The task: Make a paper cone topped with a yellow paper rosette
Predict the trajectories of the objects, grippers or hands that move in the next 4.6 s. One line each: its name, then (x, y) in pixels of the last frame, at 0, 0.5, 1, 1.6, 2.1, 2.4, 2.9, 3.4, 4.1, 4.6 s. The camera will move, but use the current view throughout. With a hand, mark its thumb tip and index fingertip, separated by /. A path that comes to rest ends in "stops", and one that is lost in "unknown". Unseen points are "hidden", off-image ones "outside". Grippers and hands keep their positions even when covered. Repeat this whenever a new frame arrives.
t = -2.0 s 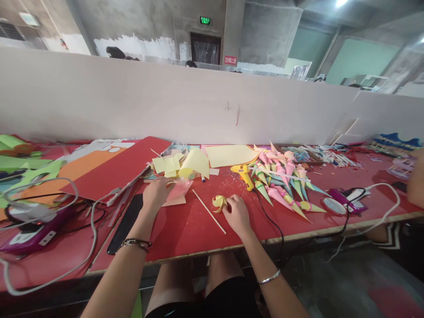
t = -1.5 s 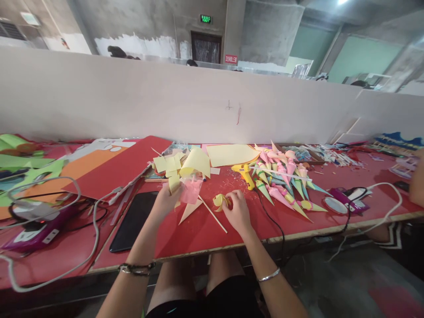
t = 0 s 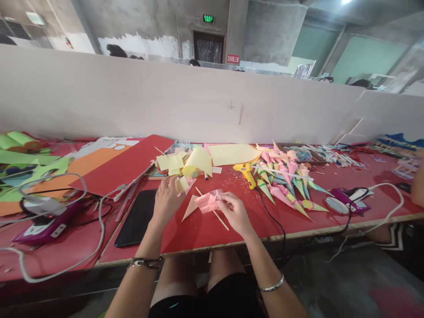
peach paper cone: (191, 207) (191, 207) (191, 207) (191, 207) (191, 207) (191, 207) (203, 193) (201, 187) (221, 163) (220, 148)
pink paper strip: (209, 201) (208, 225) (205, 229) (200, 225) (170, 197) (164, 200) stops
pale yellow paper strip: (182, 185) (170, 192) stops
left hand: (184, 191)/(178, 179) (215, 229)/(219, 231) (216, 230)/(214, 231) (208, 232)/(208, 227) (180, 204)/(171, 186) (196, 209)/(187, 197) (192, 201)/(188, 204) (187, 202)/(183, 207) (205, 187)/(204, 181) (210, 173)/(208, 168)
right hand: (218, 202)/(214, 203) (214, 223)/(208, 224) (210, 232)/(203, 229) (214, 222)/(209, 224) (231, 220)/(224, 216) (234, 217)/(228, 217) (234, 212)/(229, 210) (219, 220)/(211, 211) (218, 201)/(217, 184) (245, 179)/(246, 174)

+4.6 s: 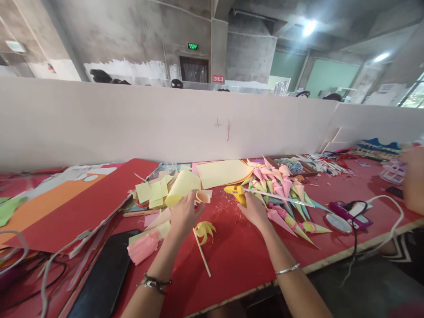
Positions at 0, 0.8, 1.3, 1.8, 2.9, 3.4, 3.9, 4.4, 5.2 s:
peach paper cone: (202, 197) (193, 199) (192, 202) (192, 204) (195, 205) (196, 210) (197, 209) stops
yellow glue gun: (237, 193) (233, 189) (221, 193) (222, 195) (222, 196) (225, 197) stops
left hand: (200, 202)/(198, 196) (192, 205)/(193, 201) (194, 204)/(194, 201) (192, 204)/(193, 202) (190, 205)/(193, 203) (193, 209)/(193, 208) (195, 214)/(196, 215) stops
right hand: (241, 202)/(242, 197) (230, 200)/(234, 197) (218, 208)/(222, 199) (226, 210)/(226, 206) (224, 208)/(223, 197) (236, 206)/(228, 194) (231, 203)/(231, 191) (228, 206)/(227, 193) (231, 205)/(230, 193)

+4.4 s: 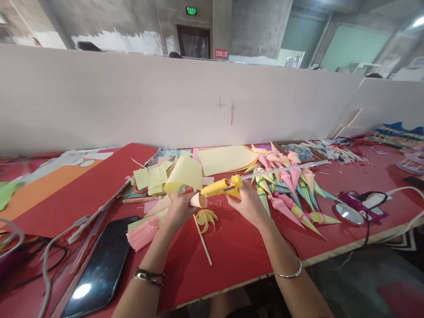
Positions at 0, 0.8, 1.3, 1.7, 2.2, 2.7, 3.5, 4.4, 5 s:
yellow paper rosette: (205, 217) (205, 217) (205, 217) (205, 217) (205, 217) (205, 217) (214, 219) (208, 231) (206, 234)
peach paper cone: (198, 201) (199, 200) (197, 201) (197, 199) (192, 196) (172, 233) (168, 239) (159, 252) (159, 252)
yellow glue gun: (225, 186) (227, 186) (224, 190) (226, 185) (241, 178) (242, 190) (246, 196) stops
left hand: (196, 204)/(195, 208) (197, 205)/(197, 206) (195, 204)/(196, 205) (194, 204)/(194, 205) (189, 201)/(192, 196) (172, 239)/(172, 237) (164, 243)/(168, 220) (218, 238)/(219, 230) (213, 241)/(213, 228)
right hand: (230, 195)/(228, 182) (233, 194)/(232, 181) (234, 199)/(226, 185) (237, 194)/(231, 180) (242, 187)/(244, 178) (249, 204)/(250, 194) (218, 218)/(212, 216) (220, 232)/(213, 222) (220, 237)/(215, 229)

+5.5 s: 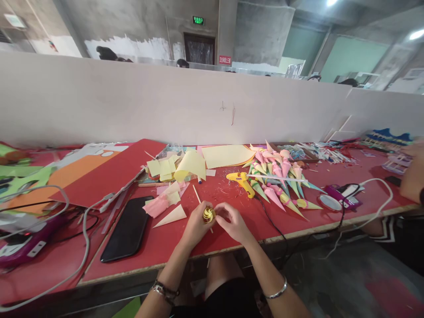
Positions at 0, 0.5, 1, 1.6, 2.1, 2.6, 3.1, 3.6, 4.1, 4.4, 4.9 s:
yellow paper rosette: (208, 215) (209, 214) (211, 213) (210, 215) (211, 214) (211, 218) (216, 210) stops
left hand: (213, 218)/(213, 213) (213, 216)/(213, 210) (212, 220)/(218, 209) (204, 225)/(213, 213) (205, 223)/(212, 214) (207, 223)/(213, 207) (213, 220)/(214, 204) (217, 215)/(217, 207) (215, 212)/(216, 210) (213, 210)/(215, 211) (210, 209)/(212, 208)
right hand: (217, 219)/(214, 212) (211, 224)/(211, 209) (214, 218)/(212, 208) (210, 223)/(207, 209) (210, 220)/(206, 210) (209, 224)/(204, 213) (216, 214)/(215, 208) (219, 212)/(217, 203) (219, 212)/(213, 205) (215, 215)/(210, 207) (213, 214)/(209, 209)

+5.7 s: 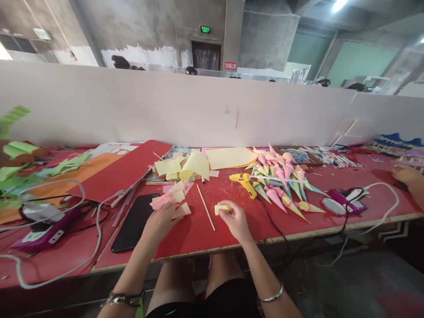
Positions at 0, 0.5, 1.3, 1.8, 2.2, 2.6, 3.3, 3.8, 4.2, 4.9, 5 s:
yellow paper rosette: (222, 208) (216, 204) (216, 207) (217, 207) (216, 205) (215, 205) (214, 203) (211, 207) (210, 208) (210, 213) (210, 213)
peach paper cone: (182, 210) (196, 212) (204, 211) (209, 210) (210, 209) (207, 210) (211, 210) (210, 211) (211, 212) (214, 213) (215, 212)
left hand: (181, 215)/(181, 209) (202, 213)/(201, 211) (207, 213)/(206, 205) (211, 212)/(211, 201) (210, 210)/(211, 200) (211, 213)/(211, 199) (213, 218)/(209, 193) (210, 213)/(210, 202) (205, 212)/(209, 204) (207, 213)/(213, 208) (207, 213)/(213, 209)
right hand: (220, 210)/(219, 206) (215, 207)/(214, 201) (214, 209)/(213, 207) (217, 211)/(211, 200) (217, 208)/(209, 197) (213, 210)/(211, 191) (207, 210)/(208, 201) (212, 213)/(209, 203) (207, 215)/(206, 204) stops

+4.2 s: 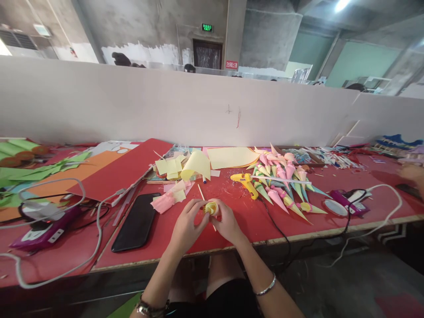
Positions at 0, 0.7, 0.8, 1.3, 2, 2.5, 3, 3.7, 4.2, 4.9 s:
left hand: (207, 212)/(210, 204) (208, 213)/(214, 208) (208, 214)/(214, 209) (208, 215)/(214, 213) (207, 215)/(215, 210) (208, 215)/(217, 209) (209, 215)/(218, 211) (212, 214)/(216, 210) (222, 224)/(218, 202) (226, 218)/(223, 207)
right hand: (209, 216)/(208, 204) (208, 218)/(208, 207) (208, 218)/(209, 207) (209, 220)/(209, 207) (208, 219)/(208, 207) (210, 219)/(209, 208) (211, 219)/(210, 207) (208, 220)/(208, 207) (209, 223)/(207, 210) (208, 221)/(206, 216)

